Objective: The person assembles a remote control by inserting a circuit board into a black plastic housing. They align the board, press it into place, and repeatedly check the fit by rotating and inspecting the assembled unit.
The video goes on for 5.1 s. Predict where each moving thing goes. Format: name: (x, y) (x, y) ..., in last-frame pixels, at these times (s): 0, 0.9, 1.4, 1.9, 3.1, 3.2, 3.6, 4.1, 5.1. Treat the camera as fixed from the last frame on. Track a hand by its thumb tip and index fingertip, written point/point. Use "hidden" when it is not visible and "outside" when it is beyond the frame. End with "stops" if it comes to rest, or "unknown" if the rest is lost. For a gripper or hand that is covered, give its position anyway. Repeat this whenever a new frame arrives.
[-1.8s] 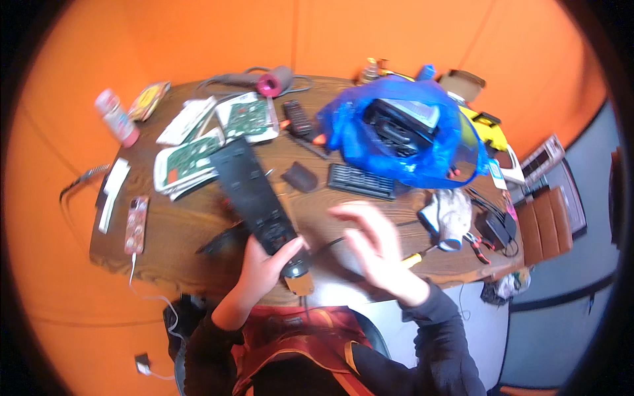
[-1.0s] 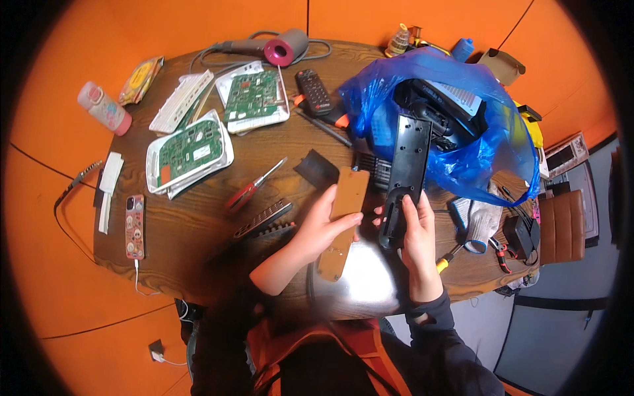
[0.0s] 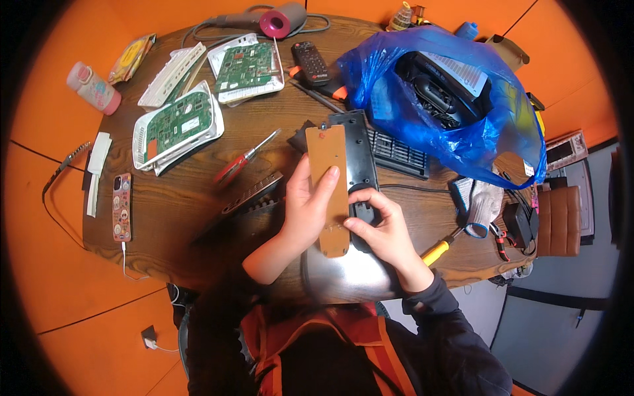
black plastic remote housing: (360, 170) (344, 178) (348, 178) (355, 186) (354, 185) (352, 186) (346, 186) (345, 191) (359, 208)
long green and brown circuit board: (330, 190) (416, 181) (410, 185) (374, 186) (376, 181) (373, 181) (363, 181) (359, 187) (373, 214)
left hand: (334, 170)/(334, 153) (331, 169)/(349, 162) (329, 171)/(353, 166) (354, 190)/(363, 170) (371, 209)/(360, 168) (372, 209)/(361, 166) (367, 208)/(361, 167) (362, 203)/(362, 169) (373, 220)/(382, 207)
right hand: (344, 222)/(348, 203) (423, 196)/(417, 192) (398, 226)/(398, 214) (361, 224)/(386, 209) (359, 224)/(390, 186) (360, 223)/(388, 183) (358, 227)/(378, 180) (360, 226)/(372, 183) (398, 199)/(430, 158)

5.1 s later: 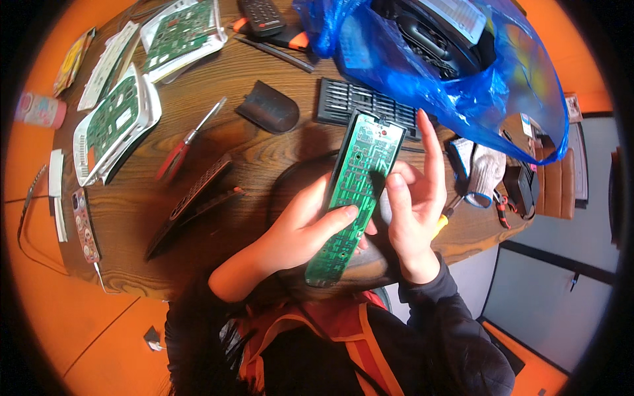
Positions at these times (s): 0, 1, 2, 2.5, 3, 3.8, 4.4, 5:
black plastic remote housing: (335, 190) (344, 194) (345, 125) (326, 137) (316, 163) (316, 168) (326, 163) (325, 163)
long green and brown circuit board: (355, 196) (359, 204) (349, 145) (330, 152) (332, 158) (326, 166) (331, 151) (333, 153)
left hand: (354, 205)/(365, 184) (354, 206)/(362, 206) (345, 194)/(357, 147) (338, 174)/(338, 140) (355, 199)/(337, 127) (358, 209)/(342, 130) (355, 201)/(339, 134) (355, 202)/(336, 141)
right hand: (387, 176)/(427, 118) (400, 169)/(412, 147) (432, 142)/(430, 123) (390, 177)/(408, 153) (349, 204)/(352, 167) (355, 202)/(355, 166) (364, 185)/(358, 163) (364, 186)/(357, 167)

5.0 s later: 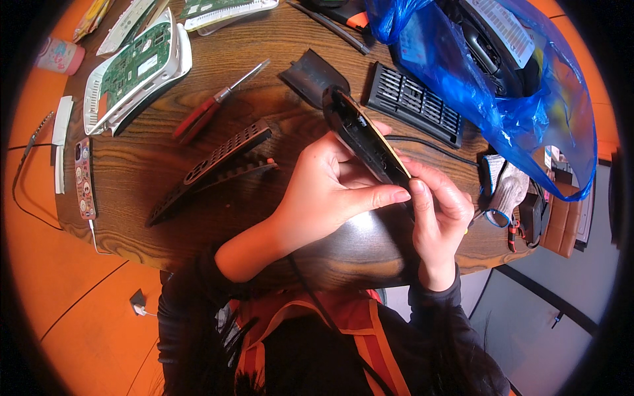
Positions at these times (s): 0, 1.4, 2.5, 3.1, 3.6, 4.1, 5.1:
black plastic remote housing: (371, 150) (366, 136) (362, 127) (367, 112) (375, 103) (376, 108) (373, 128)
long green and brown circuit board: (381, 142) (364, 146) (358, 141) (363, 132) (365, 131) (367, 134) (361, 145)
left hand: (396, 197)/(386, 130) (337, 114)/(374, 101) (352, 137)/(351, 100) (360, 141)/(363, 108) (343, 125)/(354, 92) (333, 124)/(347, 91) (370, 155)/(378, 120)
right hand: (405, 182)/(404, 162) (472, 169)/(495, 135) (427, 175)/(442, 162) (418, 178)/(450, 146) (411, 179)/(466, 135) (438, 172)/(463, 137) (421, 180)/(449, 157)

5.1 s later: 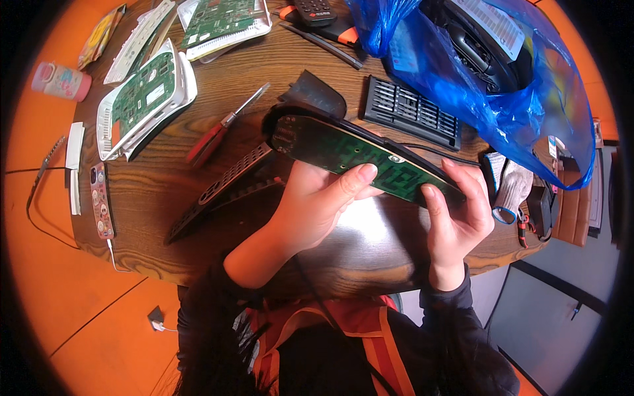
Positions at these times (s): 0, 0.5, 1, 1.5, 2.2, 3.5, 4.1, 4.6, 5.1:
black plastic remote housing: (369, 142) (369, 138) (384, 145) (375, 169) (401, 202) (397, 176) (471, 156) (378, 168) (384, 190)
long green and brown circuit board: (359, 158) (359, 155) (366, 156) (372, 169) hidden (390, 186) (460, 173) (384, 171) (392, 200)
left hand: (367, 167)/(373, 133) (369, 161)/(375, 132) (367, 155)/(367, 132) (361, 149)/(366, 129) (370, 164)/(395, 140) (382, 201)/(390, 197) (324, 116)/(376, 139) (390, 179)/(392, 134) (393, 203)/(399, 165)
right hand: (419, 186)/(444, 162) (403, 190)/(417, 172) (404, 188)/(406, 171) (390, 194)/(393, 189) (430, 183)/(445, 175) (419, 177)/(403, 147) (431, 186)/(440, 162) (405, 193)/(405, 190) (418, 173)/(440, 144)

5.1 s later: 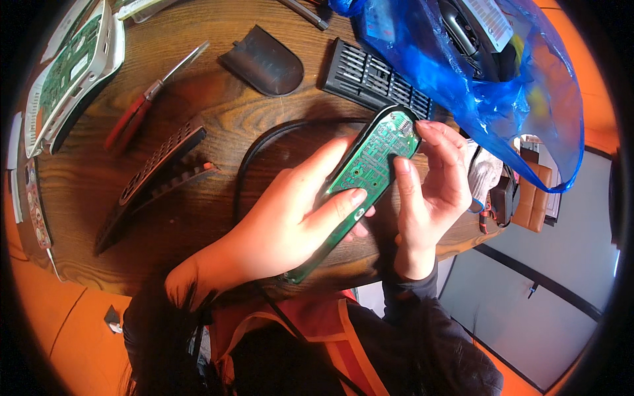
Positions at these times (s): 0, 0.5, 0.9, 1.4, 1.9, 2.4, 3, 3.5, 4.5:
black plastic remote housing: (347, 178) (339, 187) (348, 191) (353, 185) (356, 180) (357, 179) (362, 182) (355, 168) (353, 153)
long green and brown circuit board: (357, 190) (344, 203) (350, 208) (358, 196) (362, 192) (365, 190) (364, 185) (355, 168) (369, 152)
left hand: (360, 195)/(365, 147) (356, 204)/(367, 163) (360, 205)/(368, 190) (361, 197)/(364, 210) (360, 197)/(363, 205) (358, 199)/(363, 204) (359, 187)/(371, 200) (357, 168)/(369, 180) (344, 161)/(350, 117)
right hand: (390, 159)/(421, 127) (394, 162)/(420, 120) (401, 152)/(421, 116) (392, 152)/(431, 110) (396, 154)/(440, 105) (419, 153)/(438, 120) (447, 158)/(460, 125) (406, 167)/(424, 141) (358, 190)/(385, 134)

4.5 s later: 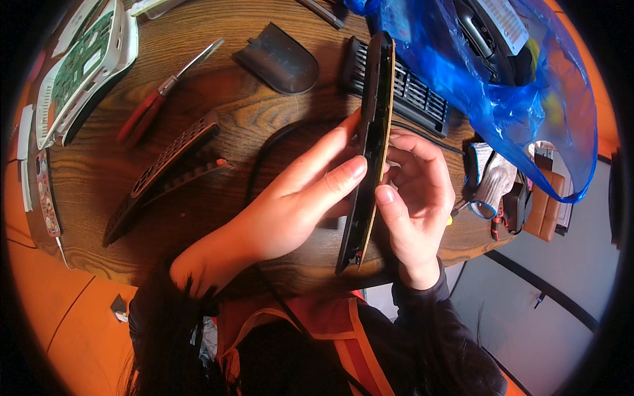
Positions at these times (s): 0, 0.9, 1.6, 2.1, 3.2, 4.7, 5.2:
black plastic remote housing: (367, 153) (367, 154) (372, 159) (374, 158) (412, 165) (369, 171) (369, 167)
left hand: (358, 162)/(365, 117) (360, 166)/(354, 119) (366, 171)/(357, 120) (364, 199)/(363, 124) (372, 214)/(371, 167) (360, 154)/(369, 131) (357, 162)/(368, 137)
right hand: (370, 191)/(400, 136) (372, 190)/(406, 111) (377, 191)/(411, 109) (388, 200)/(397, 119) (386, 212)/(404, 180) (379, 204)/(387, 170) (376, 207)/(391, 152)

